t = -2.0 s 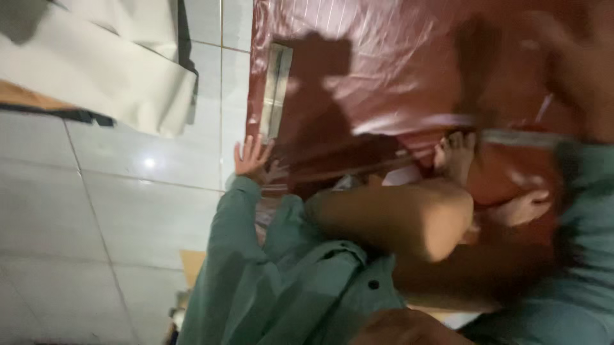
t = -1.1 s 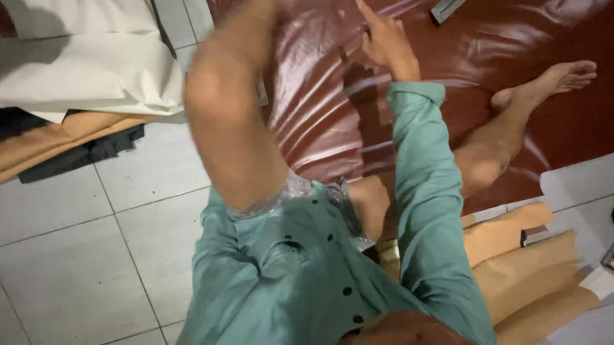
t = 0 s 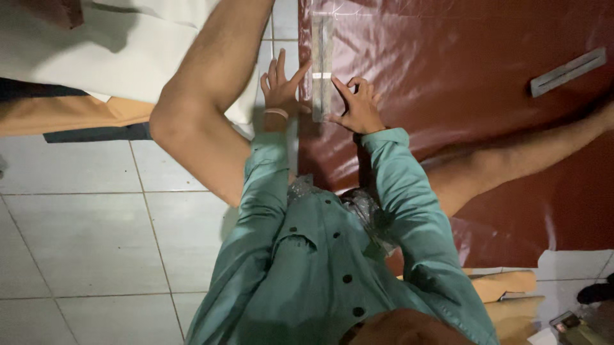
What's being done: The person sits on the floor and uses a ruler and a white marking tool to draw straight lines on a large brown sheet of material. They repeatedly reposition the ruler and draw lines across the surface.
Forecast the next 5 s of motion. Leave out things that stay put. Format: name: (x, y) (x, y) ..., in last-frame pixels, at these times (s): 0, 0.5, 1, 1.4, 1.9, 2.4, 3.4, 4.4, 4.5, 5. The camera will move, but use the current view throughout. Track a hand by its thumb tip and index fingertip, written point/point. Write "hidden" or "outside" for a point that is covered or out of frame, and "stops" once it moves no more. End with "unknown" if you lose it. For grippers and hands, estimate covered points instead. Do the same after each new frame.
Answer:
slotted ruler with white tape band: (322, 69) (321, 68) (321, 67) (309, 62) (309, 62) (319, 66) (318, 68) (341, 69) stops
thin dark marking pen: hidden hidden (355, 86) (330, 115) (325, 101) (324, 86) (321, 50) (362, 101) (362, 99) (371, 84)
left hand: (308, 116)/(309, 62) (308, 117)/(309, 63) (319, 79)/(324, 67) (338, 117)/(338, 94) (338, 109)/(344, 86) (315, 109)/(325, 54) (314, 111)/(312, 50) (334, 115)/(345, 57) stops
right hand: (328, 123)/(334, 80) (323, 122)/(332, 79) (332, 117)/(333, 78) (326, 98)/(317, 97) (327, 82)/(321, 76) (352, 36)/(353, 31) (334, 63)/(330, 53) (374, 103)/(368, 100) (376, 100)/(370, 98) (382, 81)/(374, 78)

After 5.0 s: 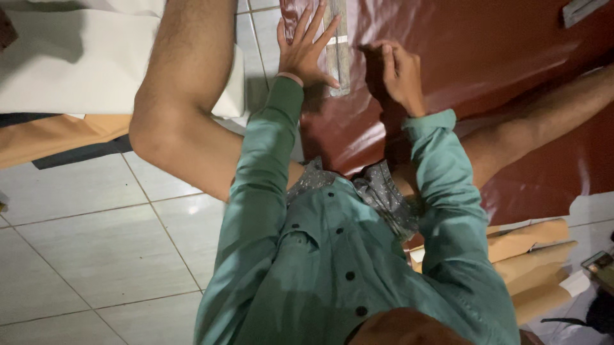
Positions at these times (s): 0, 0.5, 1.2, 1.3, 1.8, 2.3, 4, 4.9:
slotted ruler with white tape band: (338, 37) (341, 36) (343, 35) (344, 36) (353, 35) (368, 31) (376, 30) (374, 33)
thin dark marking pen: (373, 49) (370, 53) (367, 58) (366, 60) (361, 80) (380, 85) (376, 8) (368, 13)
left hand: (337, 96)/(338, 16) (338, 89)/(338, 16) (338, 91)/(335, 14) (338, 90)/(330, 10) (347, 90)/(349, 15) (356, 85)/(363, 12) (361, 86)/(365, 14) (357, 83)/(353, 4)

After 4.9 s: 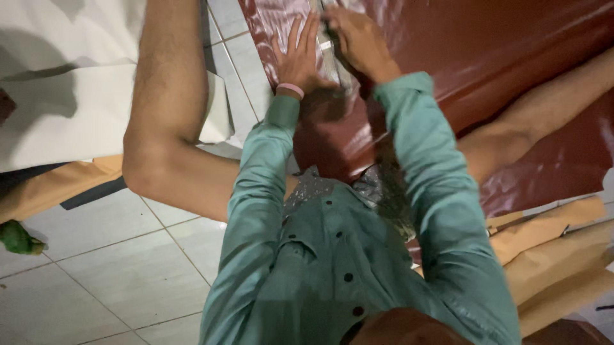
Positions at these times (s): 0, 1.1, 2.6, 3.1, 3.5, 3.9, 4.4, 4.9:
slotted ruler with white tape band: (328, 42) (356, 33) (359, 27) (349, 22) (377, 23) (381, 22) stops
thin dark marking pen: (327, 21) (387, 69) (376, 90) (360, 29) (391, 65) (409, 66) (408, 61) (399, 68)
left hand: (335, 88)/(315, 14) (360, 84)/(353, 12) (359, 86)/(359, 13) (359, 79)/(339, 5) (375, 78)/(379, 6) (379, 77)/(381, 4) stops
right hand: (337, 27)/(331, 18) (406, 73)/(397, 69) (393, 98)/(380, 88) (365, 35)/(362, 28) (411, 71)/(402, 64) (431, 68)/(420, 64) (430, 63)/(418, 60) outside

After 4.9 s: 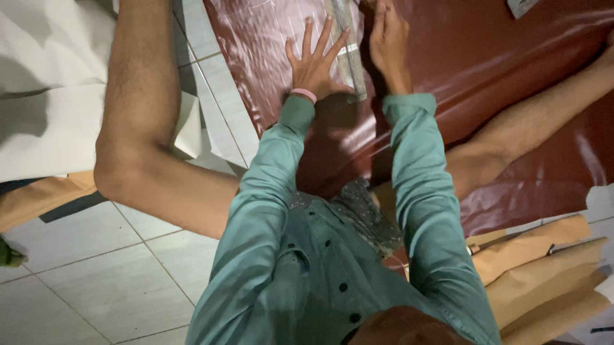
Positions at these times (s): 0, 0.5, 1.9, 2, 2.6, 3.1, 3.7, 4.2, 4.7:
slotted ruler with white tape band: (349, 45) (348, 45) (372, 42) (372, 42) (374, 38) (375, 38) (373, 40) (375, 40) (418, 49)
thin dark marking pen: (367, 91) (358, 98) (398, 86) (397, 85) (401, 17) (388, 65) (405, 55) (397, 98) hidden
left hand: (351, 96)/(348, 31) (351, 95)/(347, 29) (375, 90)/(375, 22) (375, 90)/(373, 24) (375, 89)/(374, 21) (372, 84)/(372, 20) (375, 89)/(362, 15) (377, 92)/(365, 21) (414, 200)/(427, 175)
right hand: (383, 5)/(374, 3) (376, 97)/(377, 96) (418, 92)/(409, 87) (418, 89)/(409, 84) (419, 26)/(405, 22) (399, 67)/(398, 61) (418, 55)/(411, 52) (417, 99)/(410, 95) (417, 97)/(434, 65)

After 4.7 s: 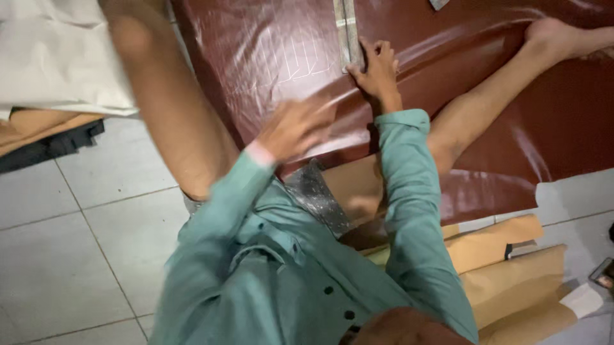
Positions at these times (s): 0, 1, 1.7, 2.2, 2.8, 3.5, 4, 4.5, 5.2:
slotted ruler with white tape band: (346, 21) (336, 4) outside outside outside outside outside (329, 4) outside
thin dark marking pen: hidden hidden hidden hidden hidden (369, 10) outside (342, 24) outside
left hand: (324, 134)/(332, 106) (224, 165)/(213, 147) (216, 55)/(193, 45) (327, 41)/outside (328, 43)/outside (327, 44)/outside (327, 45)/outside (312, 28)/outside (327, 44)/outside
right hand: (350, 67)/(363, 38) (338, 58)/(348, 31) (339, 40)/(354, 2) (347, 51)/(346, 7) (344, 48)/(346, 6) (343, 46)/(345, 4) outside (356, 44)/(348, 28) outside

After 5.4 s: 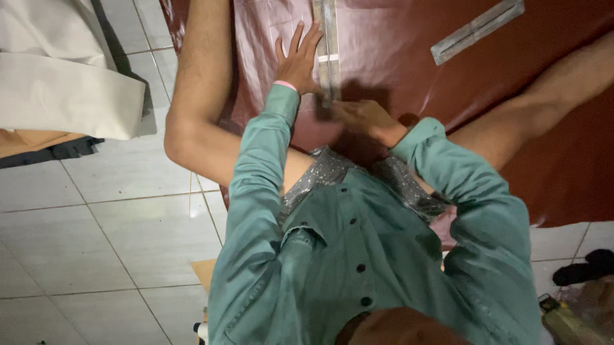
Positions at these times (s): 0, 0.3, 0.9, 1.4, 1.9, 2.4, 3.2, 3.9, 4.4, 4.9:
slotted ruler with white tape band: (328, 53) (348, 53) (349, 53) (350, 54) (350, 51) (351, 53) (352, 51) (373, 50) stops
thin dark marking pen: (328, 104) (360, 87) (371, 78) (373, 72) (372, 4) (355, 112) (356, 109) (394, 83) (398, 68) hidden
left hand: (323, 101)/(320, 34) (338, 99)/(350, 38) (341, 101)/(352, 35) (342, 104)/(353, 36) (341, 104)/(353, 36) (341, 102)/(353, 37) (341, 100)/(350, 39) (361, 96)/(376, 29) stops
right hand: (342, 109)/(331, 96) (364, 89)/(355, 81) (386, 78)/(377, 75) (390, 73)/(383, 70) (384, 9)/(377, 4) (370, 125)/(354, 111) (370, 109)/(363, 102) (405, 87)/(397, 80) (409, 73)/(402, 66) (390, 44)/(387, 43)

